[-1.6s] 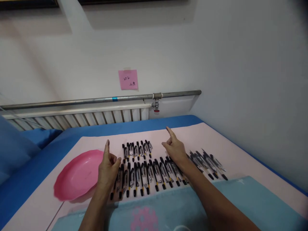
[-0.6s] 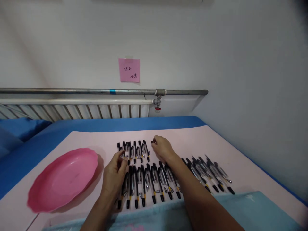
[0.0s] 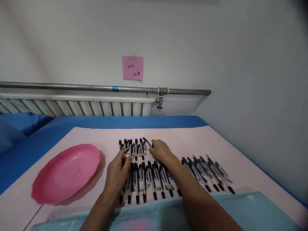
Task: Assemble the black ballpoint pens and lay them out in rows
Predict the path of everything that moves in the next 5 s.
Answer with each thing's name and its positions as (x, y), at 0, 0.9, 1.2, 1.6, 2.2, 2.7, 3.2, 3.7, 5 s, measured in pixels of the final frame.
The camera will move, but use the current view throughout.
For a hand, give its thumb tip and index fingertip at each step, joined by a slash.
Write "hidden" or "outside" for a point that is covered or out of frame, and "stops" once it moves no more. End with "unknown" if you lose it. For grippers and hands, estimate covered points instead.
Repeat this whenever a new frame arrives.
black ballpoint pen barrel: hidden (121, 152) (127, 158) (129, 155) (127, 156) (127, 156) (129, 157) (128, 155) (130, 158)
thin pen refill: hidden hidden (151, 143) (143, 134) (147, 129) (145, 132) (136, 139) hidden hidden
left hand: (130, 156)/(130, 149) (127, 153)/(127, 152) (133, 157)/(133, 153) (131, 155)/(133, 151) (129, 156)/(133, 153) (129, 156)/(132, 154) (131, 157)/(133, 155) (129, 156)/(132, 151) (134, 157)/(136, 158)
right hand: (151, 147)/(152, 146) (148, 145)/(146, 146) (155, 146)/(152, 145) (142, 137)/(142, 137) (145, 132)/(145, 133) (143, 133)/(144, 135) (136, 144)/(136, 147) (161, 146)/(159, 146) (139, 151)/(134, 152)

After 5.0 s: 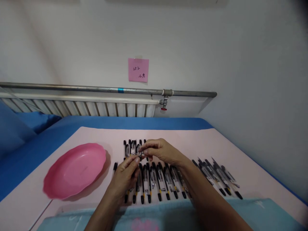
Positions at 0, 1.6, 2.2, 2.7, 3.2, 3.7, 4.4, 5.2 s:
black ballpoint pen barrel: (136, 158) hidden (123, 164) (120, 166) (130, 163) (128, 160) (132, 159) (123, 159)
clear and black pen cap: (159, 144) (159, 144) (159, 144) (159, 144) (159, 144) (156, 140) (141, 145) (130, 148)

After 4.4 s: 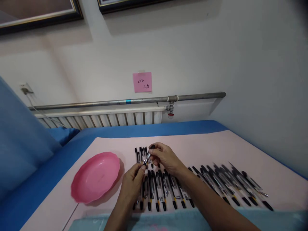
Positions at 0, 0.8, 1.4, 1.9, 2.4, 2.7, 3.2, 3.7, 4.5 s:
black ballpoint pen barrel: (143, 164) (135, 165) (121, 160) (93, 176) (99, 179) stops
black ballpoint pen barrel: hidden hidden hidden (126, 188) hidden hidden hidden (129, 174) (131, 166)
clear and black pen cap: (150, 152) (141, 156) (131, 150) (102, 162) (105, 163) (107, 165) stops
left hand: (146, 165)/(148, 169) (142, 164)/(142, 166) (127, 160)/(128, 156) (99, 165)/(97, 163) (128, 162)/(128, 157) (129, 164)/(130, 160) (131, 165)/(131, 161) (133, 166)/(134, 163) (134, 162)/(135, 161)
right hand: (149, 149)/(150, 149) (143, 154)/(143, 154) (143, 153)/(142, 152) (164, 150)/(161, 151) (162, 154)/(159, 151) (165, 154)/(163, 154) (160, 157)/(158, 156) (164, 156)/(162, 154) (166, 154)/(164, 152)

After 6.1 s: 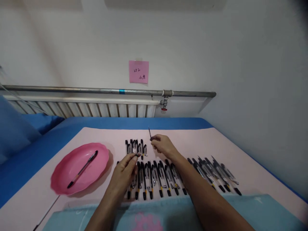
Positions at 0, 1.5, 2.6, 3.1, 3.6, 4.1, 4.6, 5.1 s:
black ballpoint pen barrel: (134, 157) (131, 156) (138, 159) (138, 162) (137, 166) (137, 166) (133, 163) (133, 163)
thin pen refill: (151, 137) (138, 142) hidden hidden hidden hidden hidden hidden
left hand: (138, 156)/(139, 154) (134, 155)/(134, 153) (139, 159)/(141, 156) (141, 163)/(142, 162) (141, 165)/(139, 170) (139, 168)/(138, 171) (136, 163)/(138, 165) (136, 162)/(137, 168)
right hand: (153, 142)/(151, 142) (149, 143)/(147, 144) (146, 152)/(146, 151) (148, 158)/(143, 158) (148, 161)/(142, 162) (143, 162)/(144, 165) (140, 159)/(140, 162) (137, 159)/(143, 165)

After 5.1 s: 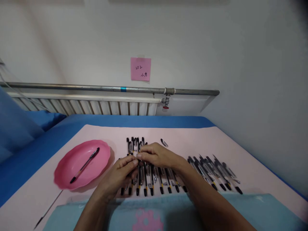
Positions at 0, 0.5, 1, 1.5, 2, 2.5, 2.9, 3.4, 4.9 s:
black ballpoint pen barrel: (135, 160) (135, 160) (131, 156) (132, 157) (134, 155) (130, 154) (86, 158) (86, 168) (86, 168)
clear and black pen cap: (164, 142) (164, 142) (164, 137) (154, 136) (143, 141) (137, 147) (96, 146) hidden (98, 155)
left hand: (138, 159)/(139, 165) (139, 160)/(143, 158) (135, 157)/(137, 157) (136, 156)/(136, 163) (135, 156)/(137, 161) (131, 154)/(133, 151) (92, 151)/(94, 150) (113, 151)/(113, 148) (122, 155)/(122, 153)
right hand: (139, 156)/(144, 162) (140, 152)/(148, 158) (159, 138)/(159, 140) (153, 138)/(154, 138) (141, 142)/(145, 142) (135, 151)/(137, 150) (149, 137)/(149, 138) (148, 148)/(145, 147) (149, 152)/(147, 149)

